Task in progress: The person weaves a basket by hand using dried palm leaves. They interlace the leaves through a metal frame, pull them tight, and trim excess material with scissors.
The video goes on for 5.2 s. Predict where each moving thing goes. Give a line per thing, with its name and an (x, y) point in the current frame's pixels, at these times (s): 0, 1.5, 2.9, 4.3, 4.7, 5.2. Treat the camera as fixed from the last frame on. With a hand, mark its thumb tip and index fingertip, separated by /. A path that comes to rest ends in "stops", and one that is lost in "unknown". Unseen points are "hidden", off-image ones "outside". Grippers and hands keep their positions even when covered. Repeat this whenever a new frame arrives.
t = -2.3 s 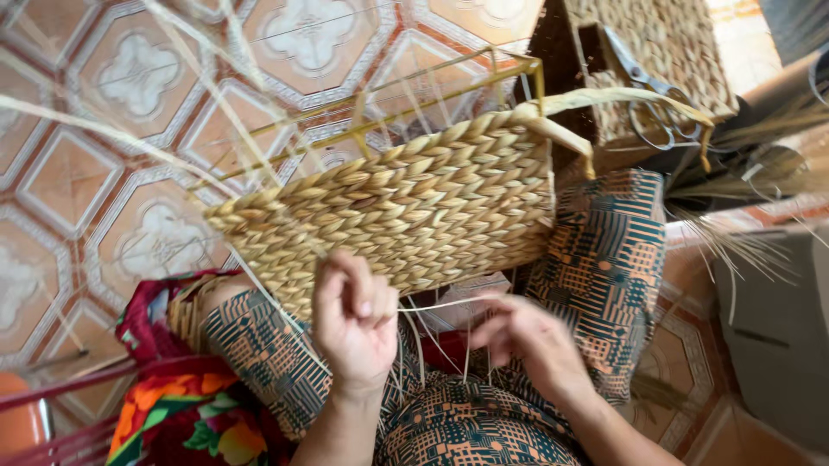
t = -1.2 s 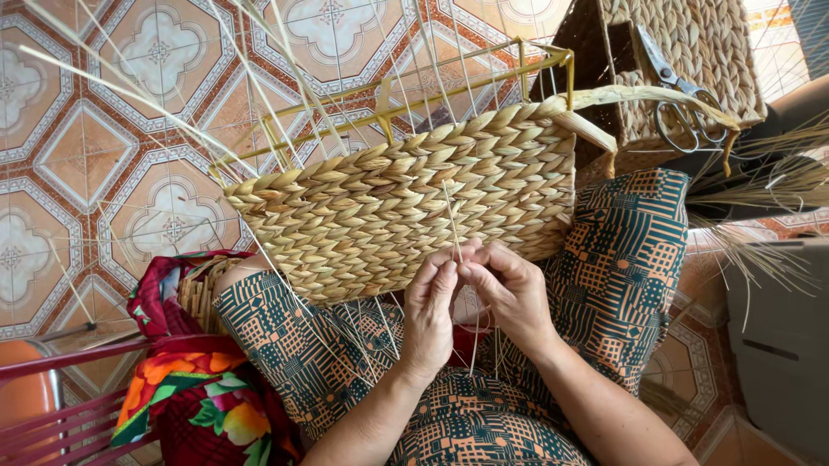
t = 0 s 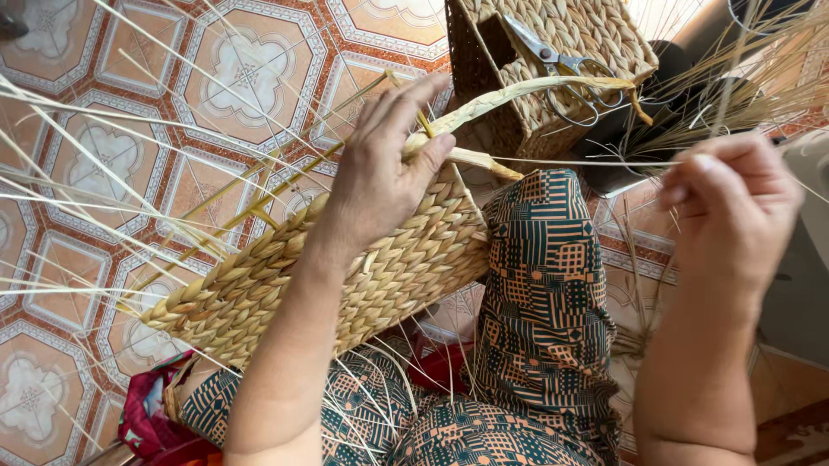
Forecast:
partly woven basket on metal frame: (337, 265) (348, 266) (334, 267) (320, 267) stops
long dried palm leaf strand: (531, 87) (560, 72) (552, 140) (356, 292) (340, 303) (272, 251)
short dried palm leaf strand: (479, 160) (479, 160) hidden (398, 213) (406, 257) (437, 255)
left hand: (449, 143)/(438, 84) (422, 111)/(438, 66) (391, 127)/(382, 106) (384, 278)/(415, 268) (391, 183)/(383, 163) (387, 145)/(388, 125)
right hand: (702, 167)/(698, 179) (462, 112)/(455, 93) (435, 139)/(406, 118) (414, 136)/(395, 116) (402, 136)/(396, 116) (409, 118)/(405, 107)

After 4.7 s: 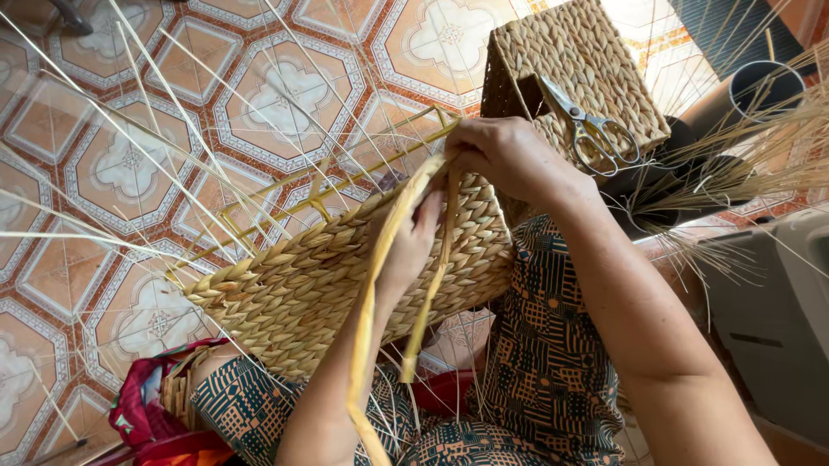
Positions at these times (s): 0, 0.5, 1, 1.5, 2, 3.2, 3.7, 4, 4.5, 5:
long dried palm leaf strand: (365, 304) (312, 245) (295, 276) (259, 240) (408, 222) (306, 263) (379, 220) (423, 195) (418, 268) (434, 172)
short dried palm leaf strand: (439, 265) (466, 268) (464, 241) (468, 246) (475, 243) (343, 104) (321, 131) (282, 171) (422, 208) hidden
left hand: (434, 197)/(428, 180) (438, 163)/(441, 147) (441, 167)/(452, 162) (378, 191)/(345, 154) (390, 246)/(377, 248) (432, 172)/(422, 162) (450, 178)/(446, 169) (396, 192)/(395, 180) (403, 233)/(386, 231) (410, 198)/(415, 175)
right hand: (452, 157)/(449, 141) (459, 144)/(457, 135) (453, 139)/(451, 134) (448, 153)/(439, 146) (456, 157)/(456, 149) (451, 145)/(453, 138) (439, 150)/(439, 146) (441, 159)/(446, 151) (444, 157)/(451, 151) (448, 156)/(445, 140)

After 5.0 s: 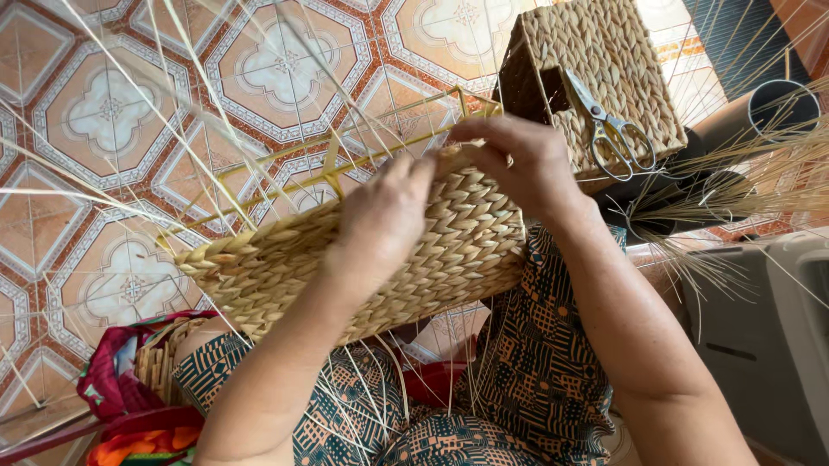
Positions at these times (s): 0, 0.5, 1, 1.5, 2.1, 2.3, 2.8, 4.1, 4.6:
metal scissors: (601, 119) (601, 119) (601, 119) (597, 118) (589, 206) (522, 246) (510, 242) (609, 97) (601, 103)
long dried palm leaf strand: (447, 158) (291, 274) (317, 185) (312, 225) (321, 234) (327, 246) (338, 268) (341, 253) (320, 240)
left hand: (418, 182)/(426, 158) (426, 177)/(420, 149) (416, 202)/(412, 178) (390, 183)/(392, 172) (398, 188)/(399, 180) (401, 194)/(400, 189) (406, 202)/(403, 196) (395, 205)/(394, 185) (383, 187)/(382, 173)
right hand: (465, 142)/(464, 125) (444, 149)/(443, 139) (640, 70)/(630, 63) (588, 118)/(604, 112) (609, 240)/(599, 187) (545, 299)/(532, 232) (520, 282)/(512, 228) (594, 112)/(619, 79) (456, 179)/(450, 147)

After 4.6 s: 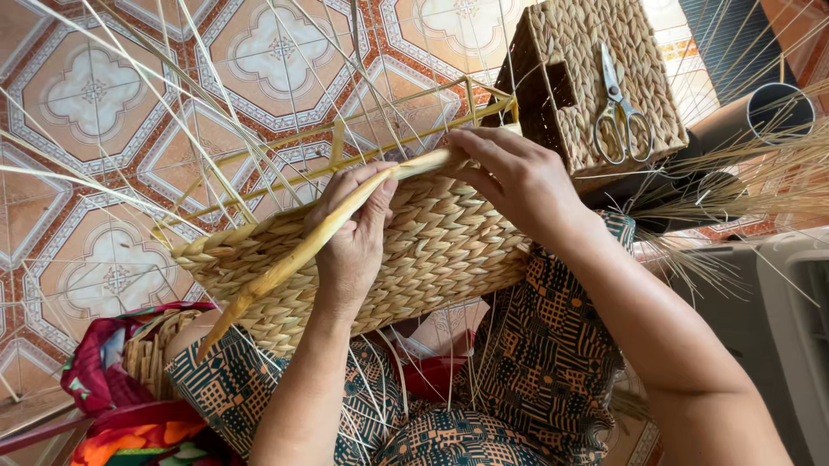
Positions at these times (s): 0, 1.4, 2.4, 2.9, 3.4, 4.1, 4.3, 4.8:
long dried palm leaf strand: (324, 233) (287, 266) (263, 272) hidden hidden (249, 203) (323, 233) (380, 232)
short dried palm leaf strand: hidden (423, 194) (351, 118) (364, 143) (424, 181) (405, 213) (399, 222) (408, 194)
left hand: (390, 180)/(390, 165) (383, 172)/(371, 162) (432, 187)/(399, 179) (455, 168)/(451, 158) (434, 218)/(402, 149) (430, 194)/(410, 187) (406, 147)/(396, 137) (394, 181)/(371, 137)
right hand: (464, 174)/(459, 141) (451, 139)/(454, 134) (436, 136)/(439, 129) (428, 148)/(435, 133) (432, 130)/(437, 124) (423, 142)/(427, 135) (431, 136)/(430, 128) (410, 150)/(403, 141)

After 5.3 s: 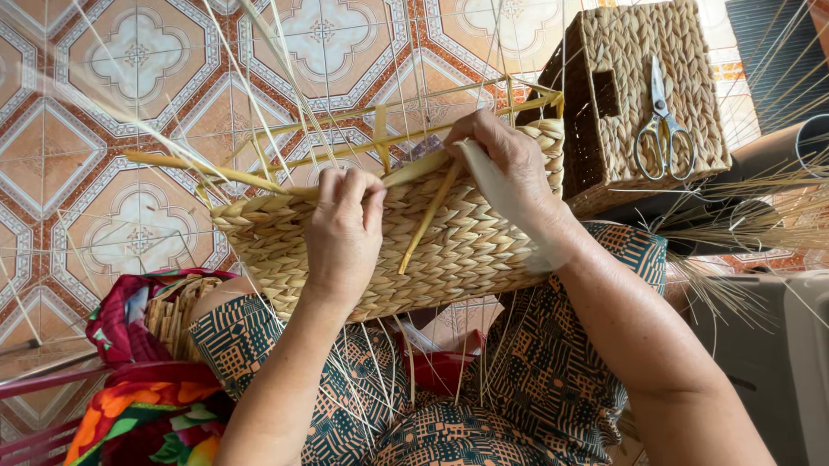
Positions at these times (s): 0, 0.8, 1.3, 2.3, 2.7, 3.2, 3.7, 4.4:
long dried palm leaf strand: (272, 185) (247, 182) (257, 187) (371, 160) (288, 130) (243, 194) (278, 254) (407, 187)
short dried palm leaf strand: (427, 217) (401, 127) (392, 145) (395, 196) (396, 215) (404, 208) (412, 201) (387, 133)
left hand: (383, 188)/(373, 186) (442, 176)/(404, 162) (451, 180)/(449, 172) (377, 173)/(351, 149) (417, 143)/(416, 124) (403, 186)/(346, 126) (420, 222)/(382, 169) (400, 203)/(389, 199)
right hand: (458, 143)/(459, 138) (440, 142)/(443, 134) (433, 154)/(433, 140) (420, 162)/(419, 146) (439, 142)/(434, 133) (421, 150)/(415, 142) (428, 146)/(433, 135) (420, 163)/(405, 138)

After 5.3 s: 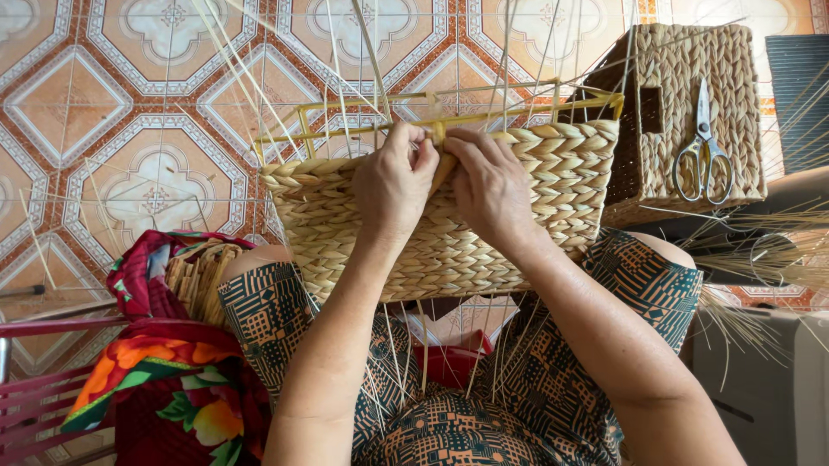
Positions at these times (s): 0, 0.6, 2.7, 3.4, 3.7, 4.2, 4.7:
long dried palm leaf strand: (443, 171) (415, 227) (415, 227) (406, 243) (438, 189) hidden hidden
left hand: (426, 140)/(420, 140) (373, 196)/(372, 185) unknown
right hand: (465, 168)/(449, 141) (687, 130)/(695, 114) (634, 158)/(631, 150) (455, 136)/(462, 132) (455, 136)/(462, 133) (457, 131)/(461, 127) (457, 131)/(460, 125)

